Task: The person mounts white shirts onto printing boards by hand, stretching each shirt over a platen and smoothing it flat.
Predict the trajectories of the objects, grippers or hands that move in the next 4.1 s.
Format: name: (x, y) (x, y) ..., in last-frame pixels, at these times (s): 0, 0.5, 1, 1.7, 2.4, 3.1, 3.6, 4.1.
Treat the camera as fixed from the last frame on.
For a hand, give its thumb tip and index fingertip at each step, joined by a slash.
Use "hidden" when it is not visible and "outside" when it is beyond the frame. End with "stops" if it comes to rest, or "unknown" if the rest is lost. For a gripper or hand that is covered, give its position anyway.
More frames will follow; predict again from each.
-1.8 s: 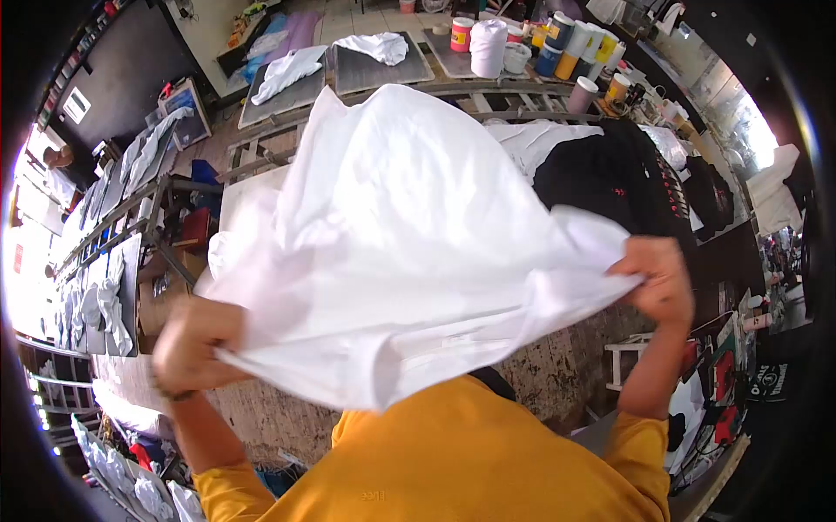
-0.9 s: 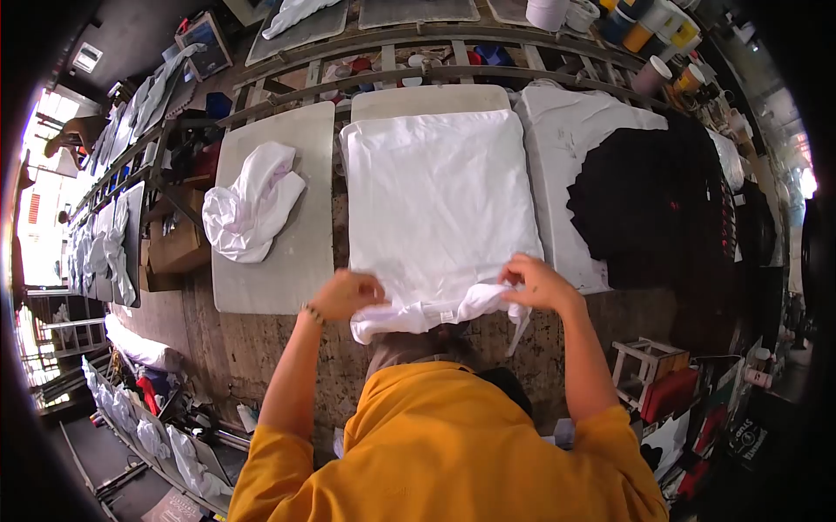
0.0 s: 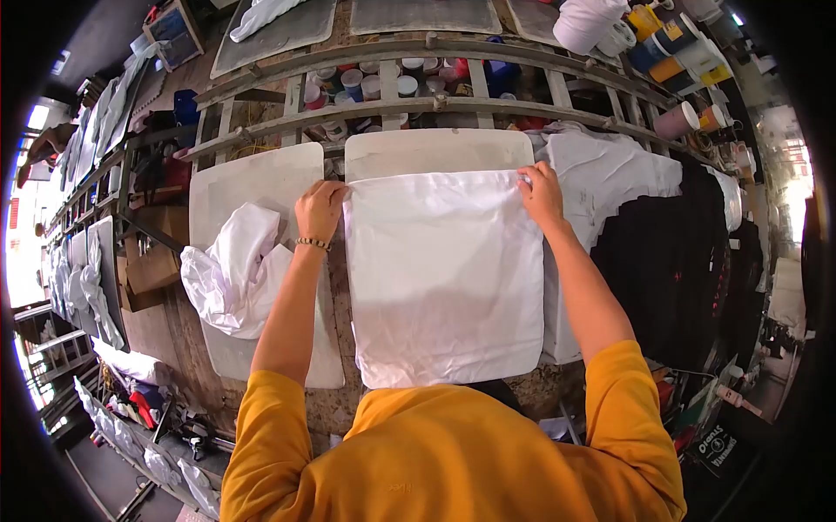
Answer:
white T-shirt: (444, 277) (444, 277) (444, 318) outside (466, 428) (449, 348) (445, 301) (443, 304)
left hand: (343, 190)/(341, 186) (359, 208)/(353, 207) (299, 333)/(284, 311) unknown
right hand: (521, 182)/(521, 172) (441, 205)/(437, 179) (549, 288)/(562, 268) (740, 425)/(757, 407) (575, 431)/(583, 419) (553, 320)/(550, 315) (543, 214)/(528, 218) (534, 228)/(517, 227)

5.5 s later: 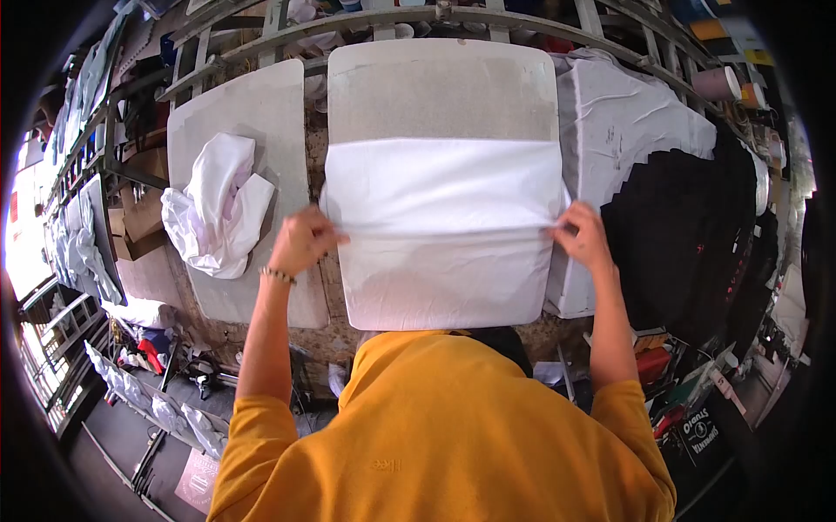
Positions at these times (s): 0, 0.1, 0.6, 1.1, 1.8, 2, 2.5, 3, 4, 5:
white T-shirt: (444, 235) (445, 237) (444, 233) (439, 212) (444, 225) (449, 239) (446, 234) (448, 236) (448, 275) (449, 270)
left hand: (339, 234)/(328, 229) (338, 239)/(329, 238) (332, 140)/(329, 143) (335, 36)/(327, 36) (350, 332)/(366, 342) (349, 329)/(359, 328) (339, 329)/(339, 325) (357, 333)/(350, 327) (351, 372)/(348, 365) (359, 365)/(356, 360)
right hand: (555, 231)/(562, 220) (553, 230)/(560, 220) (552, 133)/(558, 137) (540, 45)/(549, 47) (541, 323)/(523, 333) (543, 318)/(531, 317) (541, 321)/(538, 320) (535, 323)/(539, 316) (540, 356)/(545, 346) (527, 355)/(531, 347)

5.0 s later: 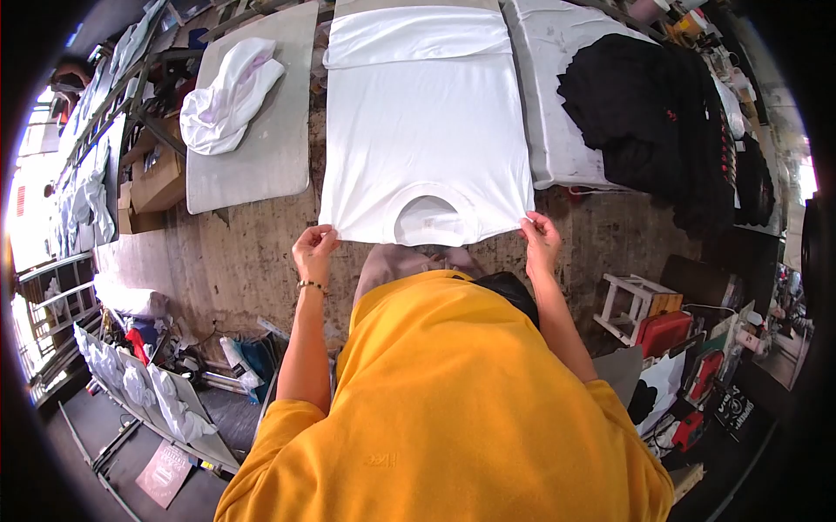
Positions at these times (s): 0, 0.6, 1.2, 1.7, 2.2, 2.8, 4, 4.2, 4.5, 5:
white T-shirt: (426, 124) (426, 124) (429, 100) (425, 98) (426, 91) (416, 58) (413, 48) (410, 38) (412, 39) (419, 46)
left hand: (332, 231)/(329, 228) (330, 235)/(328, 231) (358, 185)/(346, 179) (330, 154)/(326, 153) (333, 119)/(328, 100) (338, 1)/outside outside (388, 55)/(386, 31) (390, 45)/(392, 18) (387, 120)/(391, 86)
right hand: (523, 220)/(527, 213) (525, 223)/(528, 217) (515, 178)/(528, 170) (525, 150)/(527, 152) (520, 110)/(524, 96) outside/(492, 0) outside (425, 31)/(430, 11) (418, 97)/(423, 73) (423, 81)/(439, 55)

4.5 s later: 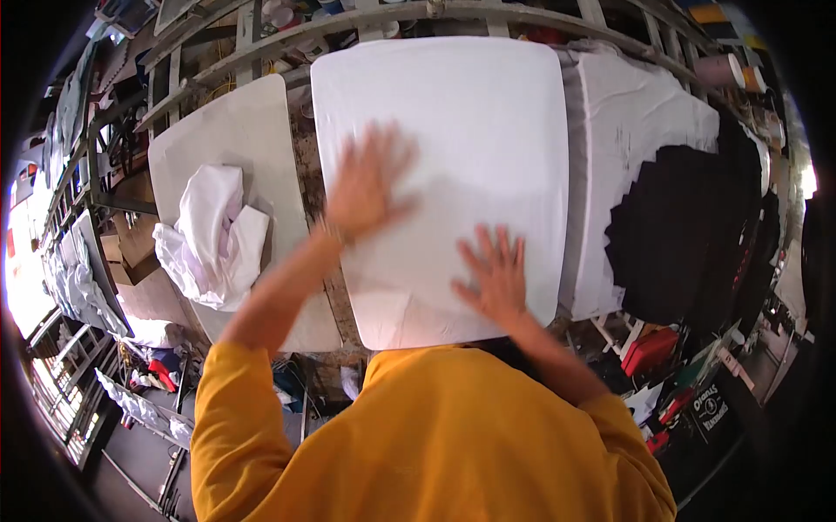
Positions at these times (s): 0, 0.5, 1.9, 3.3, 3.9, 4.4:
white T-shirt: (447, 189) (446, 206) stops
white T-shirt: (210, 238) (210, 238) (166, 299) (261, 330) (304, 229) (279, 246)
left hand: (416, 200)/(414, 145) (420, 299)/(423, 265) (83, 368)/(86, 355) (282, 469)/(285, 457) (238, 356)/(245, 344) (205, 280)/(207, 266)
right hand: (457, 283)/(462, 243) (464, 267)/(486, 229) (116, 362)/(99, 334) (362, 403)/(373, 385) (351, 140)/(358, 126) (296, 160)/(301, 154)

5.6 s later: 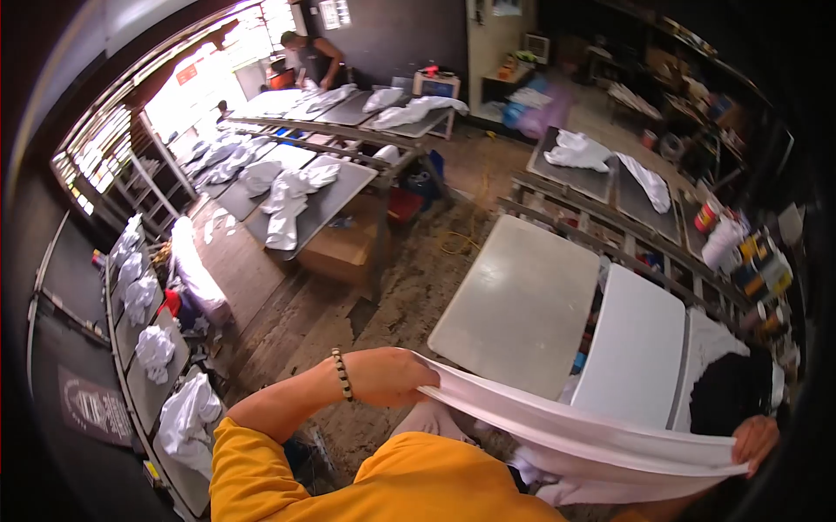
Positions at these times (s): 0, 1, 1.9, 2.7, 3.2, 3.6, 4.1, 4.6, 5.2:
white T-shirt: (575, 444) (403, 352) (514, 327) (526, 379) (494, 381) (498, 371) (518, 316) (515, 319) (522, 300)
left hand: (423, 400)/(435, 386) (285, 325)/(296, 320) (200, 196)/(192, 179) (336, 320)/(336, 311) (409, 353)/(406, 355) (428, 331)/(426, 333) (481, 244)/(481, 249) (476, 265)/(487, 277) (488, 246)/(485, 246)

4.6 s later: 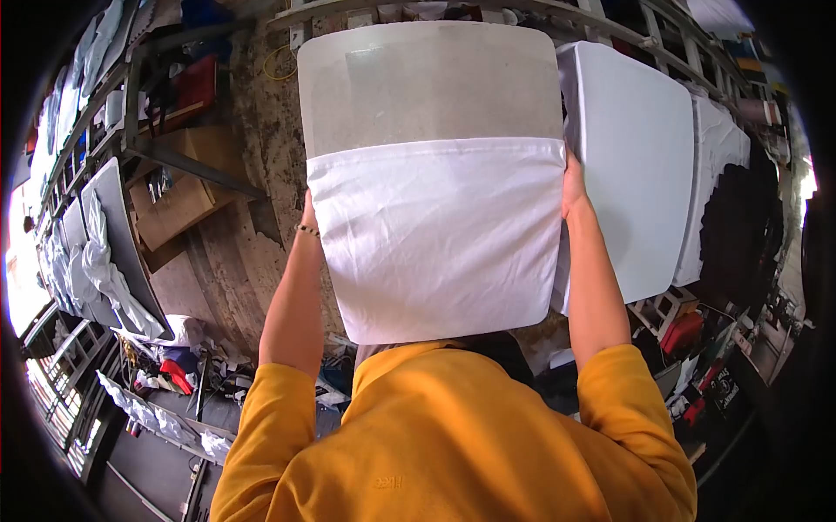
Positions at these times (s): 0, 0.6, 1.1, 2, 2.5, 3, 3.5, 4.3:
white T-shirt: (438, 238) (437, 237) (439, 232) (442, 234) (447, 226) (439, 222) (448, 242) (457, 296)
left hand: (319, 170)/(349, 171) (308, 164)/(303, 160) (307, 158)/(304, 155) (317, 223)/(315, 218) (304, 143)/(303, 144) (308, 36)/(301, 36) (340, 325)/(359, 317) (352, 366)/(349, 363)
right hand: (565, 137)/(532, 139) (555, 142)/(562, 126) (544, 148)/(552, 138) (567, 200)/(570, 192) (562, 121)/(570, 125) (568, 48)/(571, 45) (540, 324)/(532, 322) (558, 334)/(559, 331)

